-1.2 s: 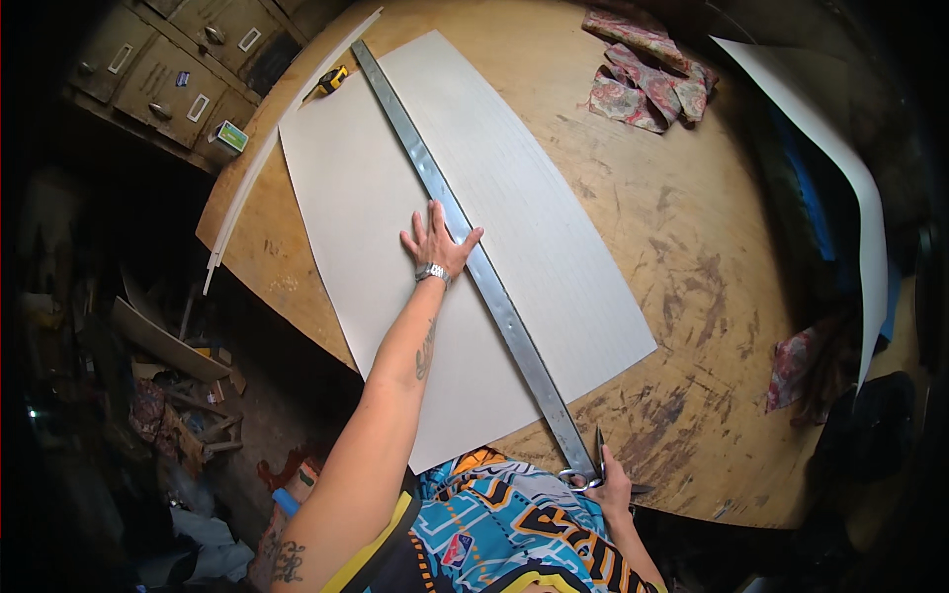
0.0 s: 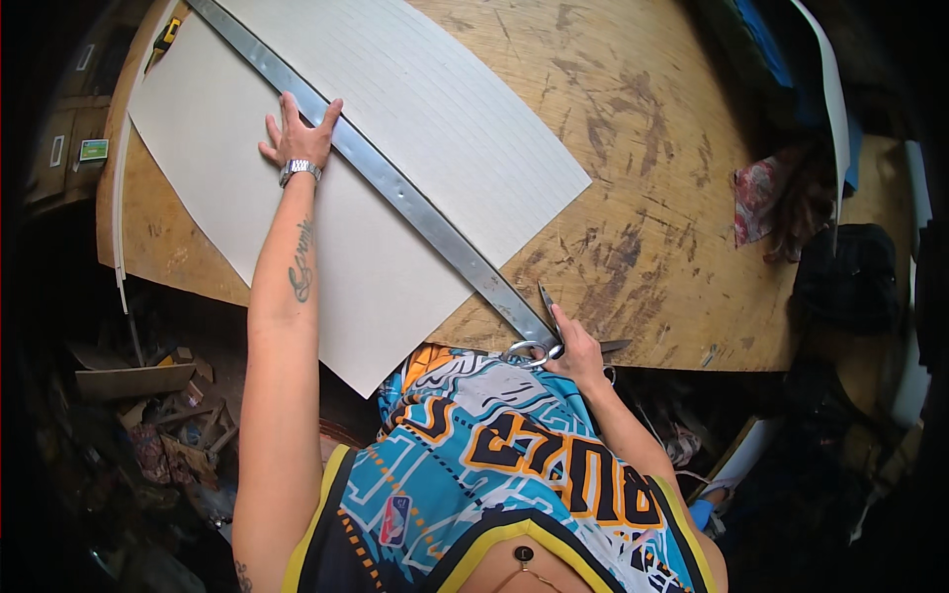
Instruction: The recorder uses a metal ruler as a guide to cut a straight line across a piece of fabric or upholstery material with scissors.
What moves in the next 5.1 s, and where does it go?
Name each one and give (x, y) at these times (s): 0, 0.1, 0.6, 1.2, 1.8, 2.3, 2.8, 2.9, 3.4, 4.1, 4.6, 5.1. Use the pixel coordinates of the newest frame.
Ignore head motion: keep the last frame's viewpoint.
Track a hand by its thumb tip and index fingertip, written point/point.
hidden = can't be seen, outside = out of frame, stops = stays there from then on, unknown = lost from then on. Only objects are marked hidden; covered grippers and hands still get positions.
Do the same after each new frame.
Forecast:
long metal ruler: (371, 163) (370, 163) (371, 158) (371, 159) (366, 155) (350, 141) (370, 157) (366, 156) (358, 138) (318, 98) (298, 52) (295, 59)
large steel scissors: (555, 341) (554, 340) (556, 335) (556, 334) (557, 330) (562, 335) (560, 333) (558, 332) (565, 332) outside outside outside
right hand: (537, 354)/(555, 305) (539, 353)/(555, 304) (541, 349)/(556, 298) (541, 349)/(556, 297) (540, 347)/(556, 295) (543, 350)/(561, 297) (544, 346)/(561, 295) (543, 346)/(560, 295) (548, 348)/(565, 297) outside outside outside

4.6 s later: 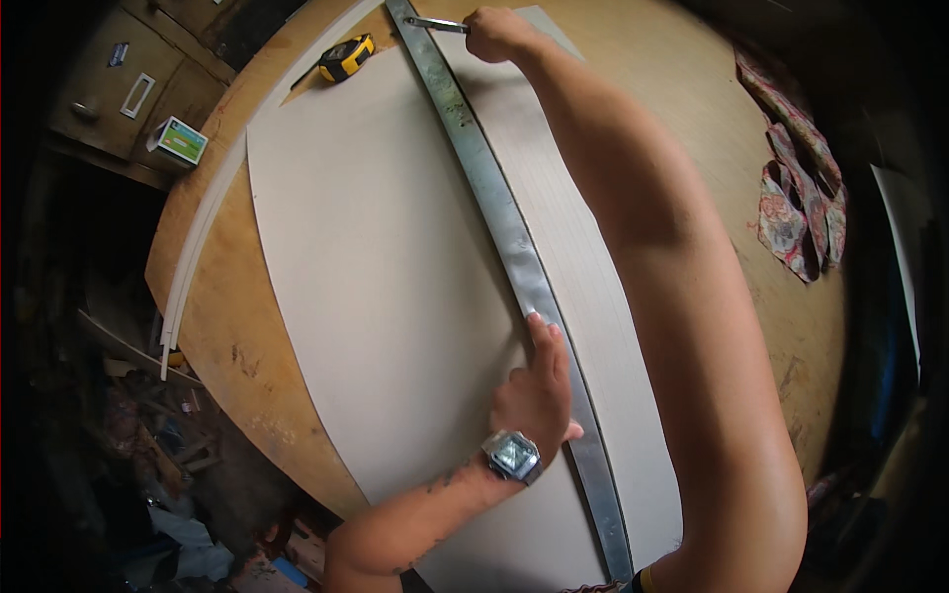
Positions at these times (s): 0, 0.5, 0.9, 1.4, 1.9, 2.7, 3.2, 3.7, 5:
long metal ruler: (531, 285) (518, 285) (534, 346) (545, 422) (564, 459) (568, 481) (571, 475) (557, 449) (664, 385)
large steel scissors: (457, 27) (526, 130) (588, 254) (658, 522) (617, 560) (659, 538) (667, 592) outside (722, 535)
left hand: (563, 428)/(534, 332) (553, 428)/(538, 332) (548, 425)/(517, 325) (529, 402)/(499, 296) (560, 468)/(550, 403) (563, 479)/(544, 394) (567, 475)/(547, 388) (572, 492)/(549, 414) (678, 435)/(667, 393)
right hand: (463, 37)/(457, 40) (451, 56)/(448, 62) (562, 242)/(547, 230) (624, 508)/(625, 487) (590, 548)/(587, 525) (631, 526)/(631, 514) (646, 582)/(645, 564) outside/(635, 582) (642, 590)/(677, 557)

